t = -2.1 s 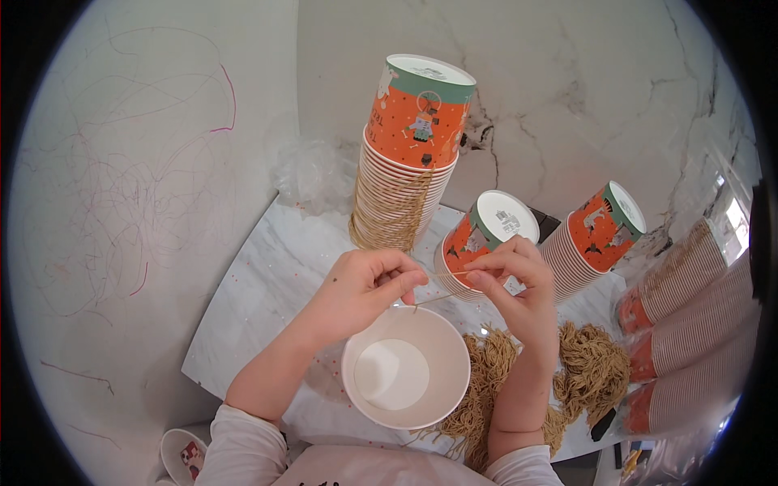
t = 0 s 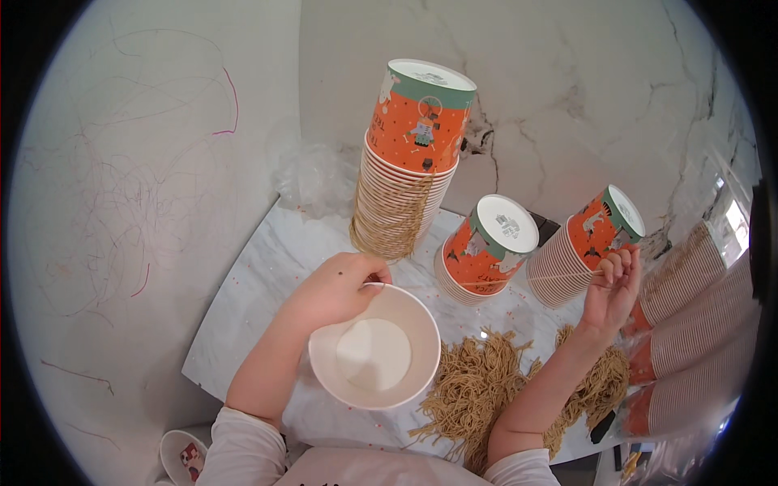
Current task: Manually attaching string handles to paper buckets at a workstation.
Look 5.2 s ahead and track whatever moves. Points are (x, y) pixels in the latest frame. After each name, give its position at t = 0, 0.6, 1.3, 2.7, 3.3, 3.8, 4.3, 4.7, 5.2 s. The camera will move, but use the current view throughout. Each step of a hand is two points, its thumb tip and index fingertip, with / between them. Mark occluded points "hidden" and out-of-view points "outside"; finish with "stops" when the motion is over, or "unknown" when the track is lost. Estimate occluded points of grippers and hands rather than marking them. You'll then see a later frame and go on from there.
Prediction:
orange and green paper bucket: (373, 346) (376, 316) (376, 316) (399, 308) (394, 307) (396, 319) (397, 305) (397, 355) (391, 377)
tan string handle: (486, 281) (440, 266) (441, 304) (443, 301) (435, 297) (436, 283) (428, 284) hidden hidden
left hand: (379, 289)/(384, 284) (380, 264)/(378, 239) (429, 305)/(423, 302) (412, 321)/(418, 292) (419, 320)/(420, 289) (422, 290)/(431, 284) (414, 287)/(414, 279) (412, 294)/(410, 286) (399, 303)/(399, 298)
right hand: (638, 253)/(633, 244) (496, 274)/(497, 270) (448, 308)/(454, 301) (453, 305)/(457, 299) (445, 303)/(448, 295) (450, 294)/(449, 285) (448, 290)/(448, 277) (439, 292)/(439, 282) (420, 318)/(415, 310)

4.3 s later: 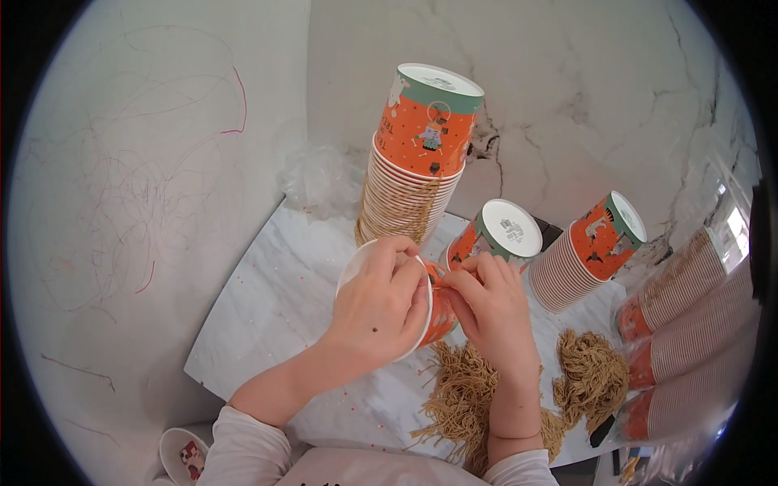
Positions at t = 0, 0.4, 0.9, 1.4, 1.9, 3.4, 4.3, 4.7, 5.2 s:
orange and green paper bucket: (404, 306) (403, 355) (396, 378) (419, 374) (420, 376) (419, 369) stops
tan string handle: (435, 286) hidden hidden hidden (395, 311) (376, 337) (387, 336) (388, 332) (385, 329)
left hand: (421, 288)/(421, 281) (419, 295)/(418, 287) (406, 305)/(406, 300) (416, 304)/(421, 285) (402, 302)/(413, 286) (393, 300)/(392, 290) (413, 308)/(415, 302) (413, 296)/(419, 297) (411, 291)/(411, 293)
right hand: (454, 292)/(455, 279) (445, 294)/(445, 285) (426, 320)/(421, 312) (423, 317)/(424, 313) (419, 320)/(420, 316) (428, 290)/(429, 284) (425, 299)/(424, 286) (425, 308)/(427, 296) (414, 309)/(421, 299)

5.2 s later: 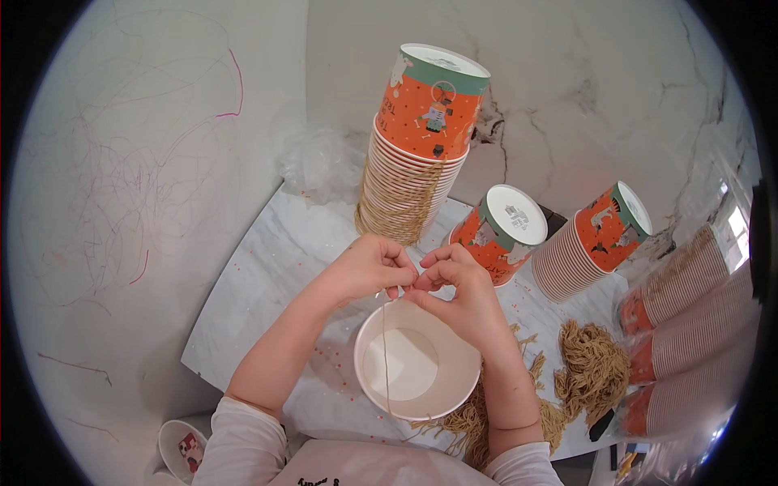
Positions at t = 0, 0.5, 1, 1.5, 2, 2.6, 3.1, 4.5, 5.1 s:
orange and green paper bucket: (416, 358) (417, 359) (416, 351) (423, 344) (422, 341) (421, 338) (419, 337) (408, 356) (409, 368)
left hand: (411, 278)/(411, 280) (412, 279)/(412, 278) (420, 273)/(421, 267) (430, 263)/(431, 254) (428, 263)/(426, 257) (425, 261)/(421, 253) (420, 274)/(415, 271) (410, 277)/(407, 278) (414, 279)/(409, 281)
right hand: (414, 298)/(422, 287) (424, 287)/(428, 279) (431, 274)/(432, 268) (443, 261)/(441, 258) (438, 262)/(439, 255) (433, 263)/(430, 254) (432, 262)/(428, 255) (431, 310)/(435, 303) (428, 293)/(430, 294)

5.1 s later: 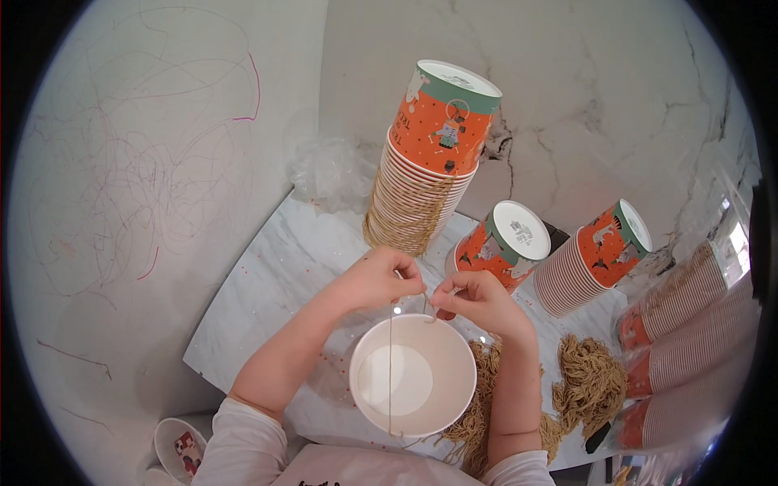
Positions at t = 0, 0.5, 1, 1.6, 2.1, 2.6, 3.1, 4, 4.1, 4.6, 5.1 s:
orange and green paper bucket: (412, 375) (412, 372) (412, 372) (405, 369) (404, 371) (405, 371) (409, 338) (428, 275) (420, 260) (423, 43) (452, 73)
tan string handle: (391, 328) (393, 328) (374, 332) (360, 334) (364, 332) (357, 350) (367, 293) hidden hidden hidden hidden
small metal threading tool: hidden (381, 301) hidden hidden hidden hidden hidden hidden hidden hidden (319, 199)
left hand: (420, 289)/(415, 290) (418, 287)/(416, 276) (393, 282)/(393, 267) (369, 283)/(373, 276) (364, 281)/(368, 279) (385, 294)/(398, 286) (379, 403)/(403, 384) (361, 195)/(385, 199) (349, 189)/(375, 192) (307, 169)/(343, 179) (310, 186)/(320, 183)
right hand: (434, 302)/(435, 304) (424, 290)/(424, 293) (424, 305)/(421, 307) (417, 303)/(413, 311) (417, 306)/(411, 314) (461, 339)/(448, 325) (472, 338)/(463, 322) (452, 356)/(501, 204) (450, 344)/(493, 190) (430, 90)/(512, 3) (444, 63)/(509, 37)

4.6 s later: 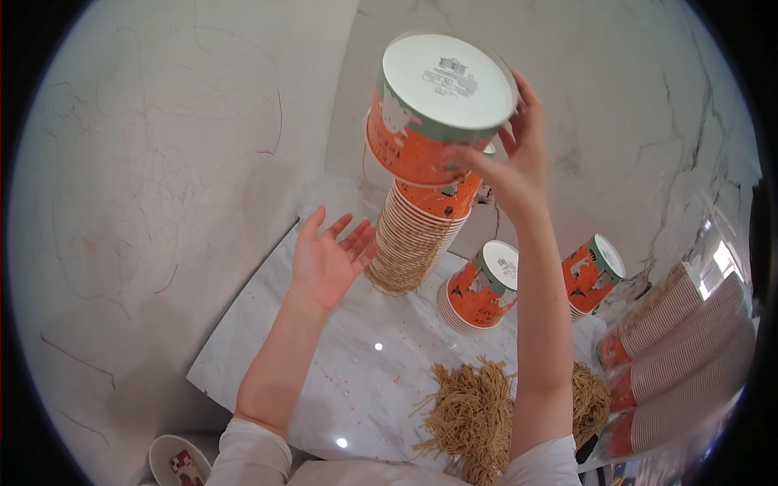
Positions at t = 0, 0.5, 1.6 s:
orange and green paper bucket: (440, 109) (454, 130) (447, 162)
left hand: (325, 207)/(354, 218) (325, 222)/(333, 219) (329, 224)/(331, 222)
right hand: (444, 151)/(513, 76) (450, 122)/(504, 98) (449, 153)/(492, 143)

